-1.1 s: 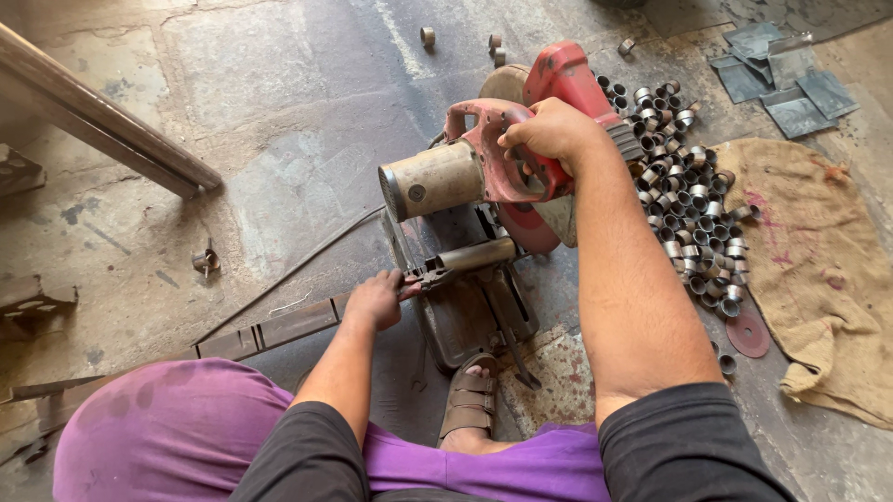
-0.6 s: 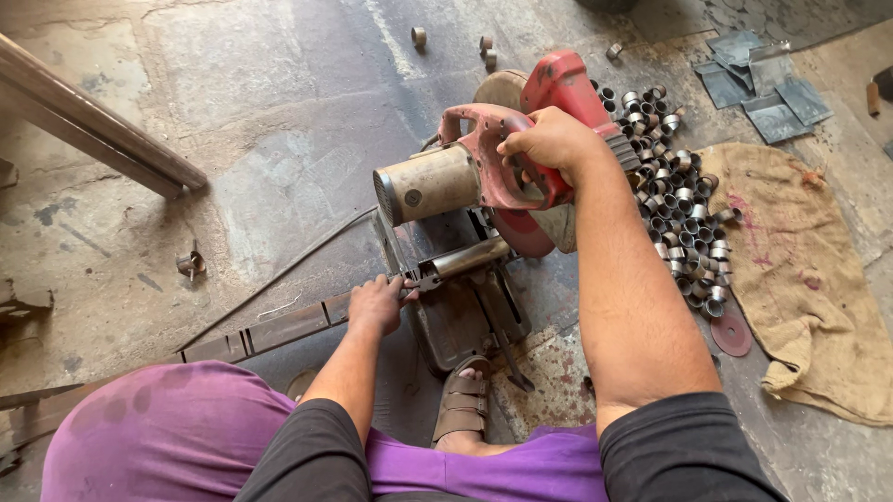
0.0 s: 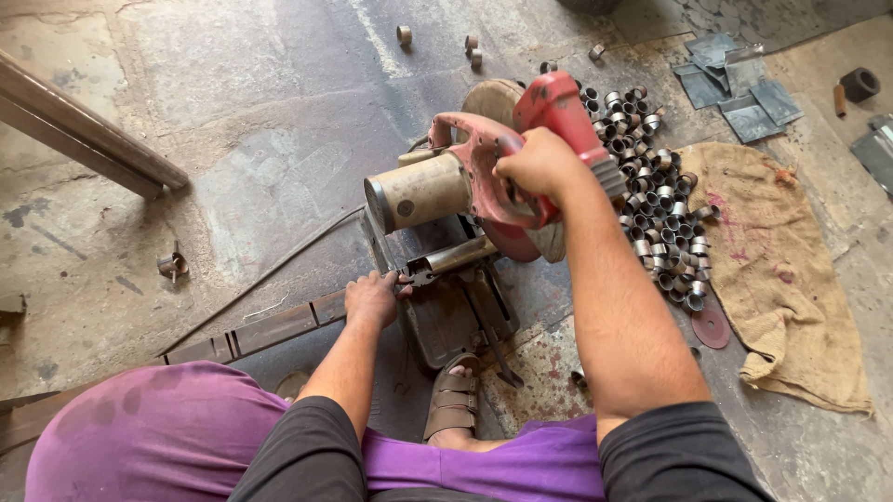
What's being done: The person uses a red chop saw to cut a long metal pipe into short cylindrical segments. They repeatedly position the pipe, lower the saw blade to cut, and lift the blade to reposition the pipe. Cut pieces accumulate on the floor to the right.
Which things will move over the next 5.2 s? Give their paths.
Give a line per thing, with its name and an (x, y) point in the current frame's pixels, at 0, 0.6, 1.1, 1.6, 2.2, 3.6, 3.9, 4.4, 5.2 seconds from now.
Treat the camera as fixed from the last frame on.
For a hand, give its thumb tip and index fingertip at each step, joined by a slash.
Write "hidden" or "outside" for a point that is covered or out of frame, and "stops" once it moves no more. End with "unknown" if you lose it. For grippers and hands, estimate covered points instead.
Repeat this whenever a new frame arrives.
red chop saw head: (488, 170) (487, 182) (489, 184) (489, 187) (491, 183) (497, 193) (500, 195) (498, 202) (499, 206)
right hand: (500, 172)/(505, 170) (501, 188)/(507, 185) (501, 197)/(513, 172) (502, 198)/(513, 165) (504, 196)/(515, 167) (508, 216)/(521, 180) (510, 219)/(523, 183) (507, 228)/(524, 191) (509, 238)/(521, 202)

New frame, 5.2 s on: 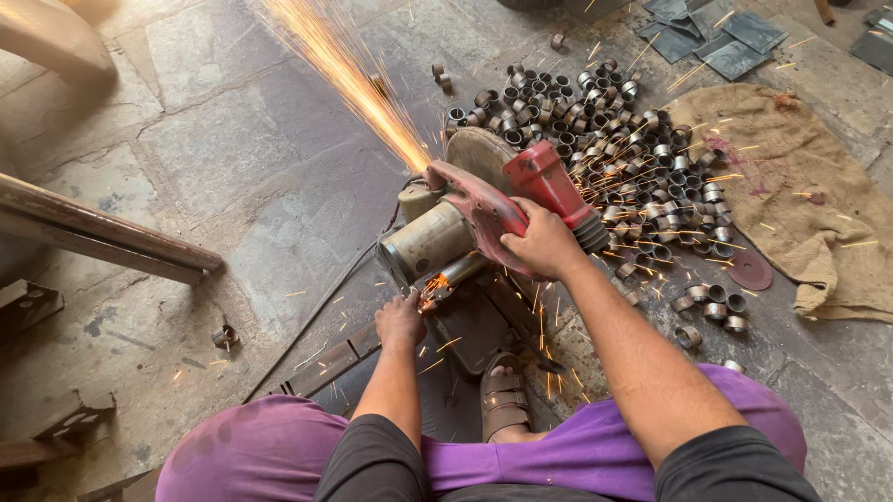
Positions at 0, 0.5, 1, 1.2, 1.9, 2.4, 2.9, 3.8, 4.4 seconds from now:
red chop saw head: (487, 212) (488, 213) (488, 215) (488, 216) (487, 216) (489, 218) (467, 168) (461, 166) (458, 161)
steel pipe: (465, 268) (466, 268) (464, 267) (465, 267) (464, 268) (464, 269) (469, 264) (454, 237) (443, 229)
red-handled pliers: (423, 304) (424, 302) (424, 302) (425, 301) (424, 299) (425, 299) (429, 300) (425, 279) (419, 270)
left hand: (427, 306)/(419, 293) (423, 309)/(425, 292) (424, 311)/(422, 292) (431, 306)/(420, 293) (435, 303)/(422, 292) (438, 299)/(423, 294) (437, 301)/(422, 293) (431, 279)/(414, 272) (427, 272)/(407, 267)
right hand: (503, 239)/(507, 202) (505, 242)/(509, 206) (505, 246)/(508, 210) (506, 247)/(508, 211) (507, 248)/(512, 212) (508, 248)/(513, 212) (470, 158)/(474, 145) (458, 156)/(463, 142) (456, 153)/(463, 137)

